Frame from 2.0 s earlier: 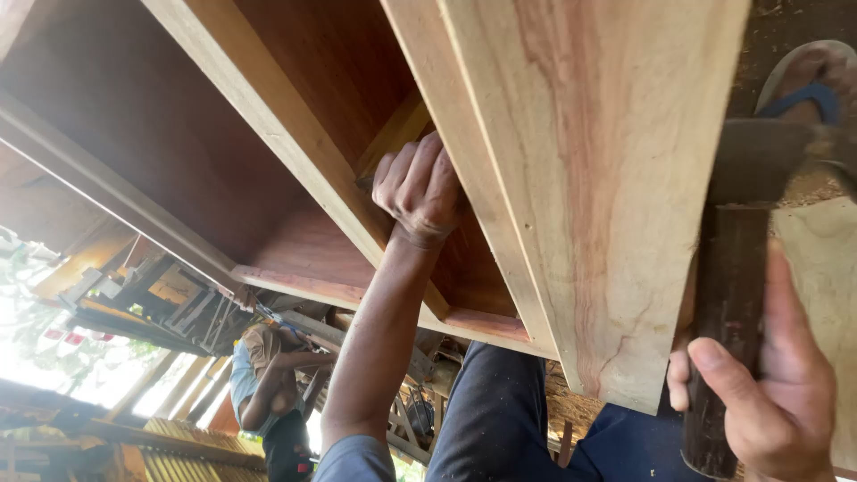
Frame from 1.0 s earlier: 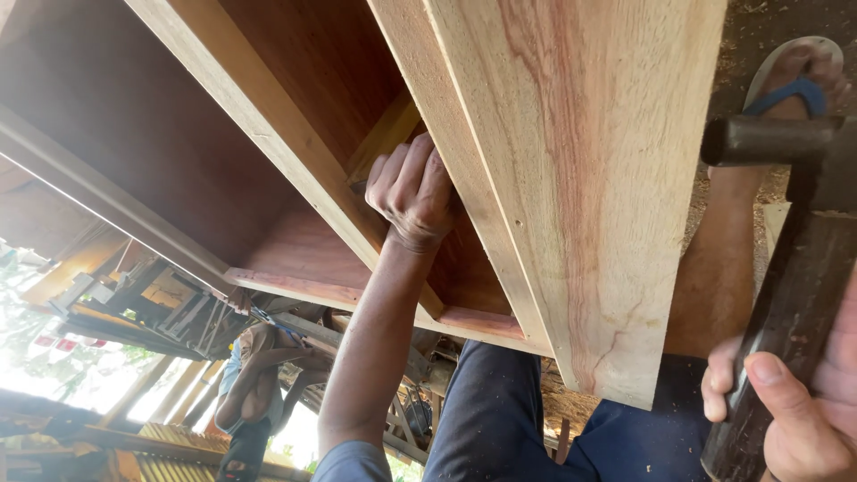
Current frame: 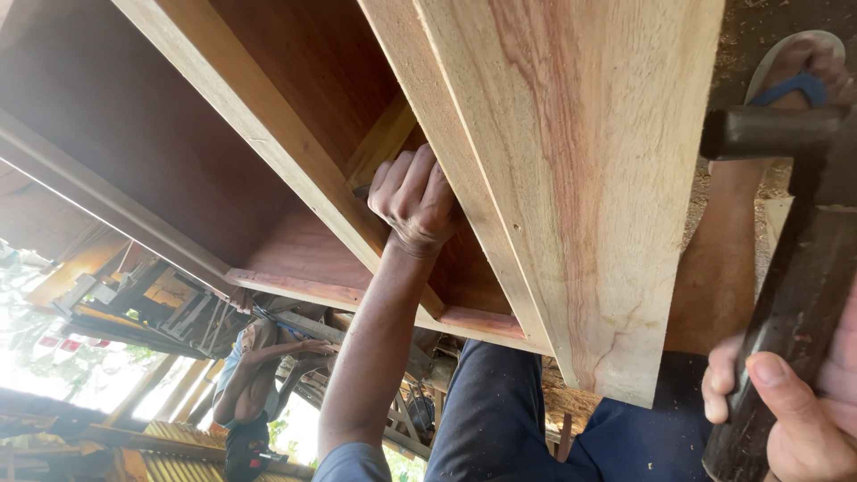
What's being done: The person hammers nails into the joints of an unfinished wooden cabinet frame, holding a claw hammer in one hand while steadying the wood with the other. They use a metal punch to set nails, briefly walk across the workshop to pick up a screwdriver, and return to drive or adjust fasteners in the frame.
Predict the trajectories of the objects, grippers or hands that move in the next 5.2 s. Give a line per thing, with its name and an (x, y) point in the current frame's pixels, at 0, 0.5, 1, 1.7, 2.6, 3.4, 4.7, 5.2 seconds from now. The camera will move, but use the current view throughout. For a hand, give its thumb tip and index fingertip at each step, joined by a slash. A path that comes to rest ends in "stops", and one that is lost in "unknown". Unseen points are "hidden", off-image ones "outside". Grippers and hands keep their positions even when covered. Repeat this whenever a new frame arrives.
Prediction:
claw hammer with dark handle: (813, 250) (807, 252) (805, 255) (779, 262) (751, 227) (695, 201) (738, 182) (795, 167)
chisel with wooden handle: (422, 201) (418, 203) (418, 201) (417, 203) (416, 197) (412, 194) (405, 200) (401, 196)
left hand: (464, 163)/(449, 145) (462, 162)/(449, 147) (458, 161)/(447, 146) (461, 165)/(450, 148) (462, 160)/(448, 148) (458, 158)/(445, 147) (444, 181)/(427, 149) (429, 183)/(424, 150)
right hand: (765, 352)/(797, 287) (763, 355)/(807, 291) (756, 356)/(787, 282) (739, 369)/(811, 276) (726, 321)/(779, 240) (686, 292)/(715, 185) (724, 263)/(765, 179) (763, 264)/(813, 193)

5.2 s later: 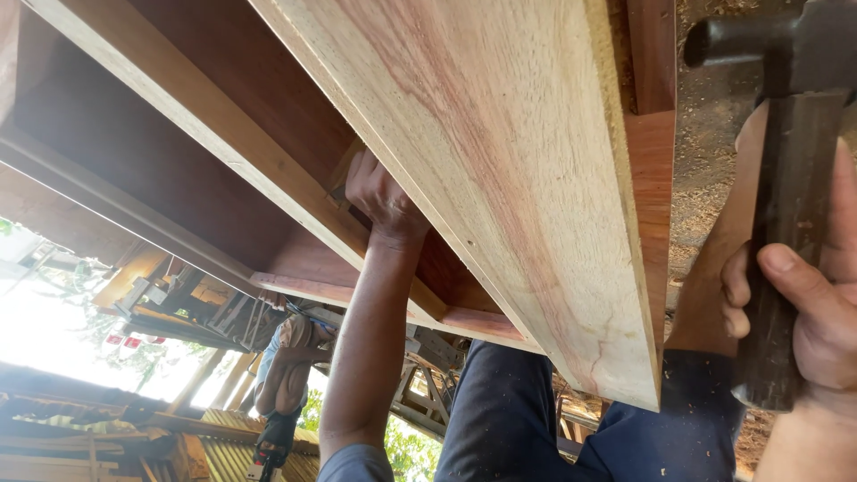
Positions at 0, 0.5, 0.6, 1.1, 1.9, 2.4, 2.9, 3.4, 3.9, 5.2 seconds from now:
claw hammer with dark handle: (799, 150) (771, 133) (663, 174) (713, 175) (780, 173) (796, 218) (792, 221) (786, 227) (792, 226) (689, 233)
chisel with wooden handle: (394, 198) (393, 200) (389, 197) (405, 199) (431, 217) (413, 187) (409, 195) (405, 194) stops
left hand: (416, 186)/(417, 151) (434, 145)/(412, 142) (434, 152)/(414, 133) (452, 171)/(433, 173) (466, 213)/(464, 207) (451, 168)/(447, 160) (435, 166)/(431, 164) (433, 164)/(429, 152) (435, 168)/(428, 153) (426, 159)/(426, 135)
right hand: (766, 255)/(822, 176) (749, 230)/(796, 118) (679, 247)/(710, 161) (702, 260)/(729, 167) (736, 253)/(751, 199) (742, 313)/(779, 226) (737, 320)/(769, 242) (738, 322)/(770, 239) (735, 320)/(766, 246) (685, 322)/(713, 224)

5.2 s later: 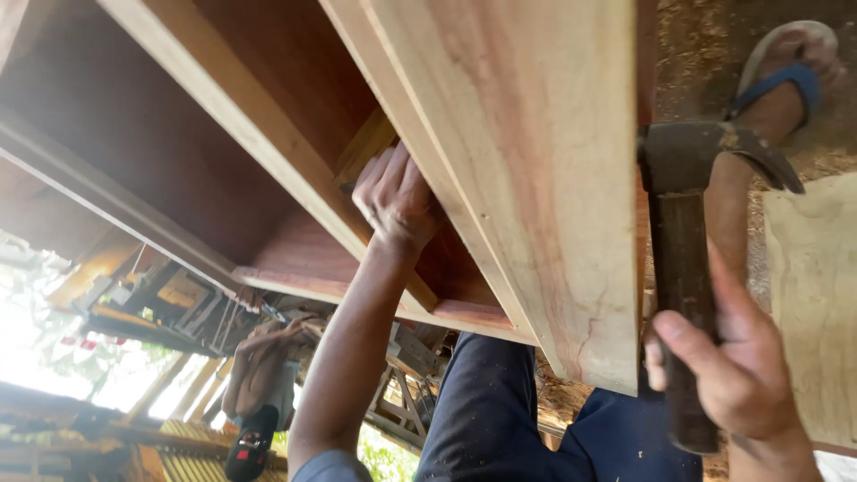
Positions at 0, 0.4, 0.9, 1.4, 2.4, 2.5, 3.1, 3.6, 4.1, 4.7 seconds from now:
claw hammer with dark handle: (680, 241) (742, 232) (736, 240) (745, 242) (744, 205) (744, 201) (724, 151) (704, 149) (687, 169) (811, 169)
chisel with wooden handle: (406, 191) (401, 189) (400, 192) (398, 193) (399, 186) (399, 185) (395, 184) (397, 186) (405, 196) (424, 232)
left hand: (432, 158)/(433, 134) (435, 157)/(426, 144) (438, 159)/(427, 146) (433, 163)/(424, 137) (450, 160)/(434, 151) (451, 163)/(434, 153) (449, 158)/(432, 147) (449, 157)/(432, 151) (458, 181)/(441, 171) (434, 239)/(433, 233)
right hand: (674, 325)/(702, 234) (717, 317)/(751, 232) (709, 322)/(743, 239) (732, 329)/(728, 282) (718, 283)/(747, 212) (719, 277)/(744, 203) (702, 228)/(717, 149) (708, 201)/(717, 134) (679, 233)/(681, 168) (762, 238)/(767, 216)

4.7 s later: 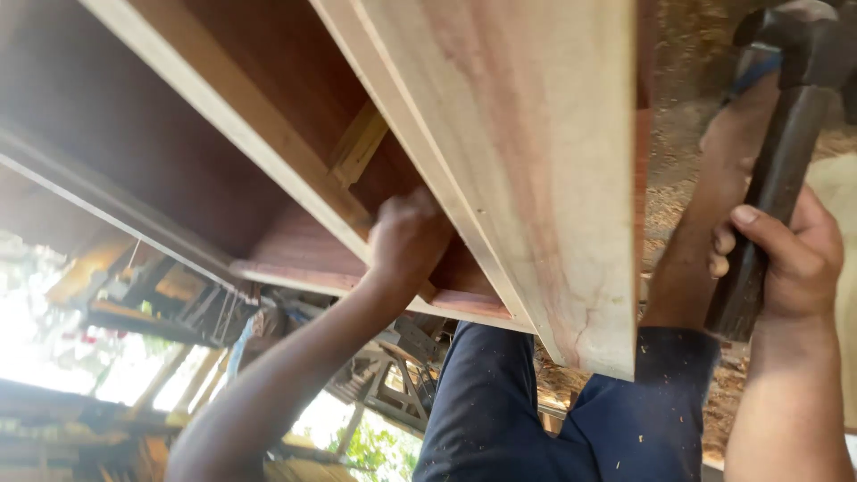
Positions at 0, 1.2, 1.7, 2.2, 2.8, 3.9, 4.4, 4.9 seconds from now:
claw hammer with dark handle: (789, 141) (778, 419) (755, 435) (763, 449) (650, 420) (636, 402) (580, 388) (567, 374)
chisel with wooden handle: (415, 225) (489, 266) (482, 247) (471, 242) (452, 264) (437, 256) (434, 262) (419, 264)
left hand: (426, 232)/(425, 225) (528, 246)/(518, 248) (516, 211)/(489, 227) (500, 200)/(472, 220) (481, 217)/(452, 245) (472, 200)/(447, 236) (465, 204)/(441, 241) (453, 219)/(428, 251)
right hand: (745, 211)/(749, 189) (659, 400)/(690, 393) (640, 405)/(660, 398) (640, 411)/(670, 401) (570, 389)/(606, 383) (572, 374)/(592, 373) (559, 378)/(573, 381) (536, 364)/(546, 350)

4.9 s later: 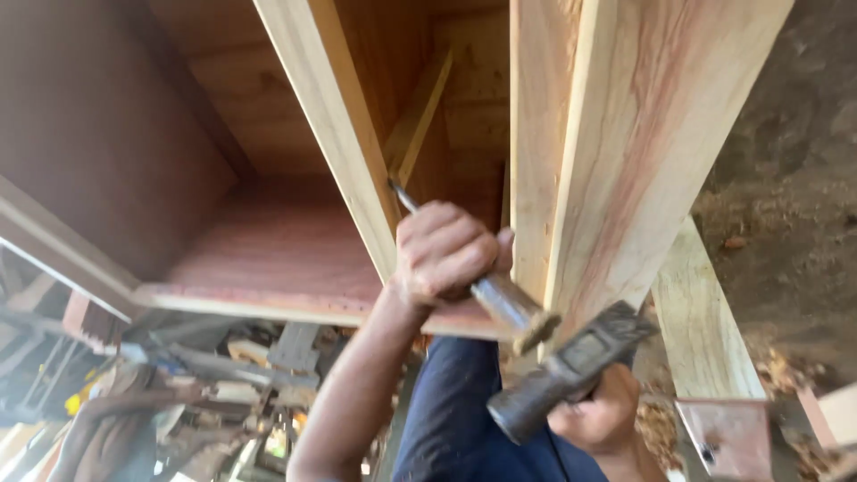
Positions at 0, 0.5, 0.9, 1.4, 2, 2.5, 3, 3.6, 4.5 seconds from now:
claw hammer with dark handle: (576, 375) (606, 304) (600, 276) (599, 291) (612, 327) (527, 277) (594, 352) (549, 283) (517, 286)
chisel with wooden handle: (471, 270) (378, 222) (349, 253) (370, 245) (445, 226) (413, 157) (392, 172) (368, 190) (449, 218)
left hand: (507, 228)/(486, 257) (463, 192)/(444, 167) (412, 201)/(378, 206) (438, 188)/(401, 197) (464, 200)/(456, 178) (462, 197)/(453, 182) (446, 220)/(426, 176) (448, 184)/(447, 151) (511, 156)/(482, 158)
right hand: (543, 369)/(557, 354) (584, 342)/(601, 327) (615, 323)/(639, 270) (624, 347)/(655, 276) (622, 354)/(663, 295) (570, 334)/(590, 294) (618, 352)/(642, 314) (588, 345)/(609, 292) (559, 346)/(574, 299)

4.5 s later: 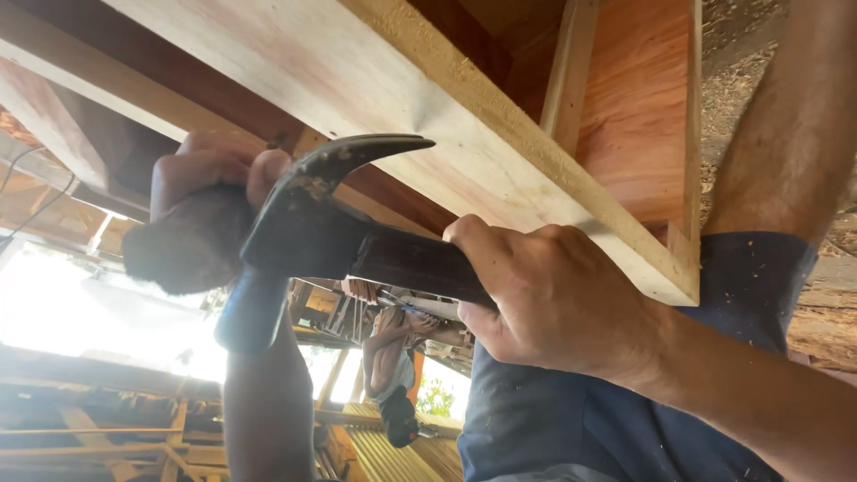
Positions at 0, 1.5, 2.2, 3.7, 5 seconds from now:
claw hammer with dark handle: (375, 254) (436, 244) outside outside (697, 58)
chisel with wooden handle: (208, 228) hidden (342, 217) (373, 150) (374, 148)
left hand: (287, 140)/(267, 153) (320, 191)/(325, 162) (347, 227)/(327, 172) (442, 110)/(432, 89) (398, 109)/(389, 105)
right hand: (470, 306)/(467, 253) (495, 297)/(495, 233) (854, 162)/outside (691, 103)/(718, 74) (654, 148)/(660, 117)

